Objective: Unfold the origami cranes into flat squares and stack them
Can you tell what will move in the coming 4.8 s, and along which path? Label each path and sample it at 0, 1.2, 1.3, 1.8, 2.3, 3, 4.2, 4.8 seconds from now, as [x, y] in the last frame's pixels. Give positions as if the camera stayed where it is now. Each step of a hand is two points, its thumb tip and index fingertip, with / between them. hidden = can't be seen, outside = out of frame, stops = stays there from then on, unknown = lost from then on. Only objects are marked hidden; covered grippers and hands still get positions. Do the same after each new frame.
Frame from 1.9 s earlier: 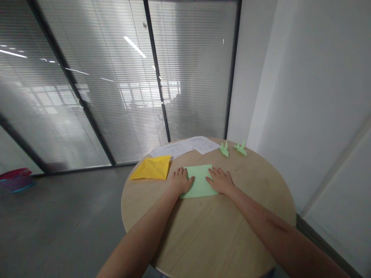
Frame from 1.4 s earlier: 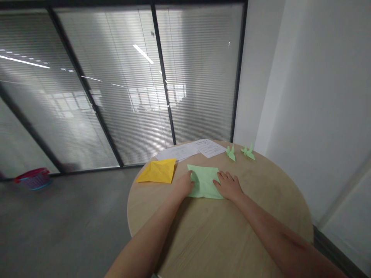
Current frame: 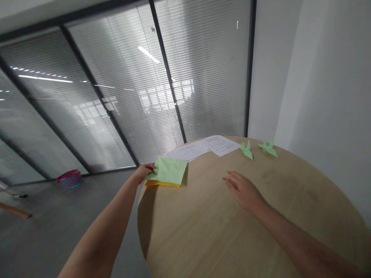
left hand: [154, 173]/[154, 169] [153, 175]/[154, 173] [156, 175]/[155, 171] [161, 180]/[161, 174] [158, 188]/[166, 183] [175, 173]/[174, 168] [208, 171]/[208, 166] [213, 173]/[210, 167]
right hand: [227, 180]/[222, 181] [226, 182]/[224, 185] [226, 182]/[224, 185] [226, 182]/[224, 185] [226, 182]/[225, 184] [232, 177]/[228, 180] [226, 180]/[227, 173] [258, 161]/[259, 151]

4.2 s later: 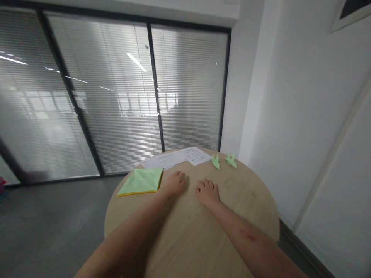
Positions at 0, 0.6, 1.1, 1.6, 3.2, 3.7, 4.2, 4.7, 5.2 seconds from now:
green origami crane: [216, 161] [216, 161] [216, 161] [216, 161] [210, 159] [193, 168] [200, 183] stops
left hand: [183, 179]/[184, 175] [187, 182]/[186, 177] [187, 183]/[186, 179] [187, 183]/[186, 179] [186, 182]/[186, 180] [183, 181]/[185, 179] [191, 177]/[192, 182] [194, 179]/[195, 182] [192, 180]/[191, 184]
right hand: [198, 188]/[199, 182] [224, 173]/[226, 164] [239, 163]/[242, 160] [241, 158]/[243, 158] [213, 157]/[213, 157] [199, 173]/[195, 173] [203, 179]/[204, 182] [201, 182]/[202, 186] [201, 183]/[200, 185]

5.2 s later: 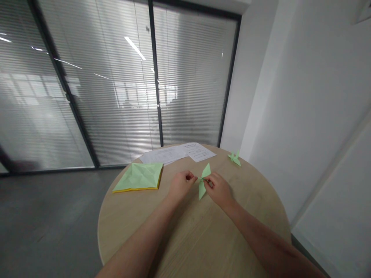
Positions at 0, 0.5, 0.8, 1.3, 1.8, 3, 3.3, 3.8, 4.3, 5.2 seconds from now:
left hand: [195, 178]/[194, 181] [197, 174]/[197, 180] [198, 178]/[198, 179] [198, 177]/[199, 179] [197, 176]/[198, 176] [196, 176]/[197, 174] [195, 175]/[193, 170] [194, 174]/[193, 170] [193, 175]/[196, 172] [195, 176]/[197, 173]
right hand: [205, 181]/[204, 182] [205, 178]/[204, 180] [204, 179]/[205, 182] [204, 180]/[205, 185] [205, 179]/[203, 179] [204, 179]/[201, 179] [204, 179]/[201, 179] [204, 179]/[201, 179] [206, 178]/[203, 176] [208, 175]/[207, 175]

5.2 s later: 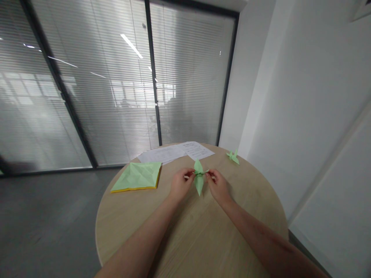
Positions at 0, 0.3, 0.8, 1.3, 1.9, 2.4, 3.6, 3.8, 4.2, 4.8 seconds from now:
left hand: [193, 175]/[196, 172] [192, 174]/[195, 173] [194, 176]/[196, 171] [193, 174]/[196, 171] [194, 177]/[197, 173] [193, 176]/[196, 170] [187, 171]/[180, 164] [190, 172]/[189, 163] [196, 177]/[199, 176] [194, 175]/[197, 176]
right hand: [207, 174]/[205, 173] [207, 176]/[204, 174] [205, 177]/[204, 174] [204, 175]/[202, 174] [203, 176]/[202, 175] [201, 177]/[202, 172] [204, 174]/[204, 174] [204, 175]/[203, 175] [203, 178]/[200, 178] [203, 176]/[203, 178]

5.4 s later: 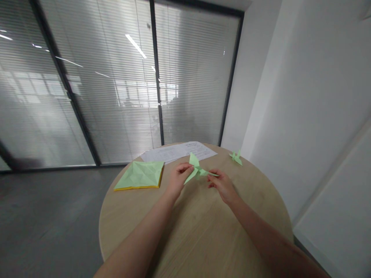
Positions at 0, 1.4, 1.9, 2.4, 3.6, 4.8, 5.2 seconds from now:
green origami crane: [197, 170] [201, 178] [200, 178] [200, 177] [203, 178] [202, 175] [201, 178]
left hand: [194, 168]/[194, 169] [199, 173]/[197, 173] [199, 172]/[193, 168] [196, 175]/[194, 169] [198, 178]/[197, 170] [196, 177]/[199, 170] [200, 180]/[196, 172]
right hand: [207, 176]/[207, 174] [202, 178]/[199, 181] [202, 179]/[207, 179] [205, 181]/[209, 176] [207, 177]/[209, 176] [208, 177]/[208, 178] [206, 178]/[206, 180]

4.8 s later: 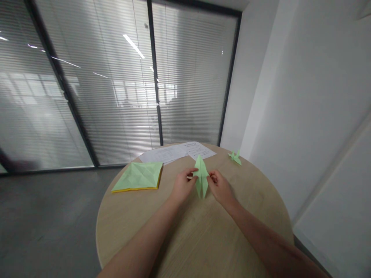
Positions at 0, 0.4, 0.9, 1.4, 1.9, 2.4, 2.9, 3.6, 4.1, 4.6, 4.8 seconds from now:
left hand: [195, 178]/[198, 171] [199, 181]/[196, 173] [193, 180]/[195, 177] [198, 178]/[193, 177] [195, 182]/[193, 178] [191, 173]/[191, 175] [189, 170]/[188, 171] [185, 171]/[186, 167] [199, 182]/[198, 181] [192, 173]/[192, 173] [195, 174]/[193, 174]
right hand: [207, 177]/[207, 178] [205, 179]/[206, 180] [204, 180]/[203, 181] [204, 178]/[205, 180] [202, 180]/[206, 184] [201, 181]/[204, 179] [207, 176]/[208, 173] [210, 176]/[207, 169] [210, 176]/[208, 171] [212, 171]/[211, 172] [211, 170]/[209, 172]

